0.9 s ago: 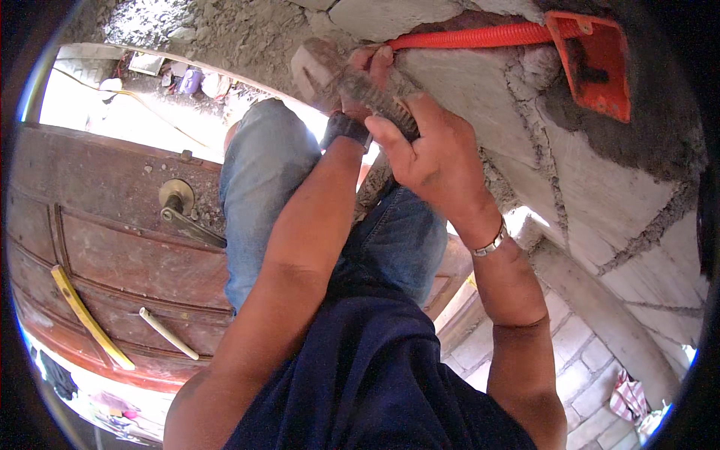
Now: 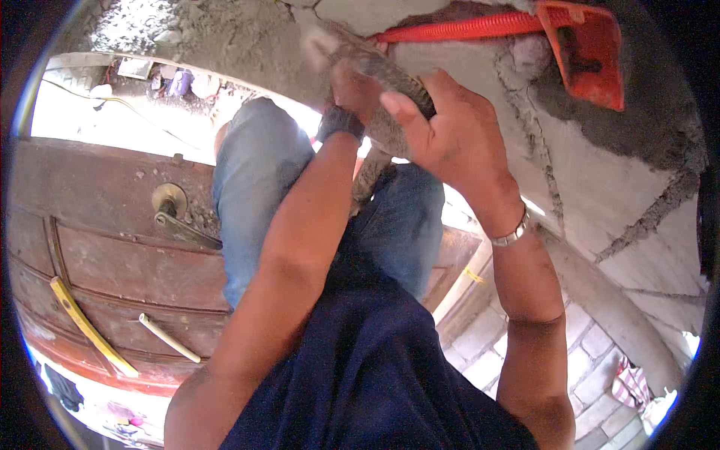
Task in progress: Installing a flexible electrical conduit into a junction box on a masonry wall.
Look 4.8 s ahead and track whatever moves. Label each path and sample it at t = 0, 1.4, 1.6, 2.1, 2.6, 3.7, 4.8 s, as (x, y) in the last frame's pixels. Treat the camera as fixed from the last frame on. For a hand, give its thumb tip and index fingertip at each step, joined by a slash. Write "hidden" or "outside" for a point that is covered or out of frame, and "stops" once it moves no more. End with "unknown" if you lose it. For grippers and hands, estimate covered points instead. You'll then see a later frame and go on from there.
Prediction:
claw hammer with a dark ribbed grip: (371, 67) (383, 91) (418, 72) (415, 110) (417, 109) (380, 98) (459, 161)
left hand: (398, 72)/(396, 63) (396, 56)/(399, 54) (404, 56)/(403, 57) (406, 56)/(404, 54) (386, 49)/(394, 47) (403, 60)/(399, 57) (403, 56)/(397, 55)
right hand: (415, 104)/(448, 98) (412, 115)/(444, 109) (422, 103)/(453, 100) (430, 136)/(456, 127) (421, 140)/(446, 128) (411, 118)/(445, 107) (457, 193)/(476, 191)

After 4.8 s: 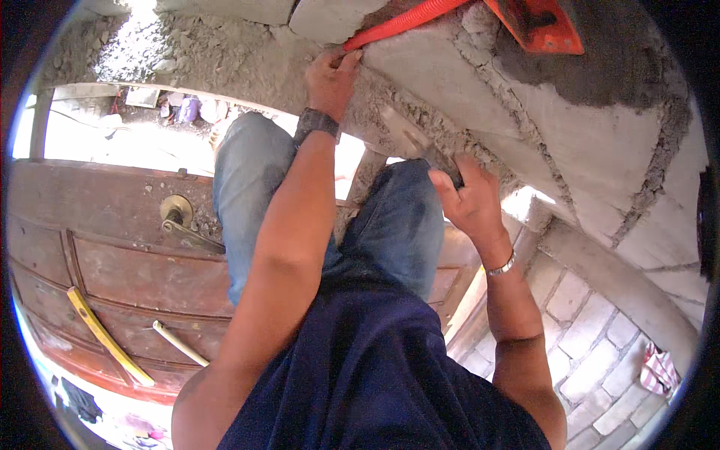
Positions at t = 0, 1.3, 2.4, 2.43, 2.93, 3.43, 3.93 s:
claw hammer with a dark ribbed grip: (425, 146) (421, 203) (425, 206) (427, 205) (424, 201) (419, 200) (419, 207)
left hand: (358, 57)/(354, 57) (312, 116)/(294, 105) (153, 247)/(134, 242) (156, 246)/(136, 241) (164, 249)/(137, 244) (165, 250)/(136, 245) (164, 239)/(135, 239)
right hand: (428, 179)/(451, 174) (425, 218)/(430, 220) (424, 223)/(433, 218) (426, 224)/(435, 220) (425, 218)/(437, 223) (423, 217)/(435, 224) (422, 226)/(431, 227)

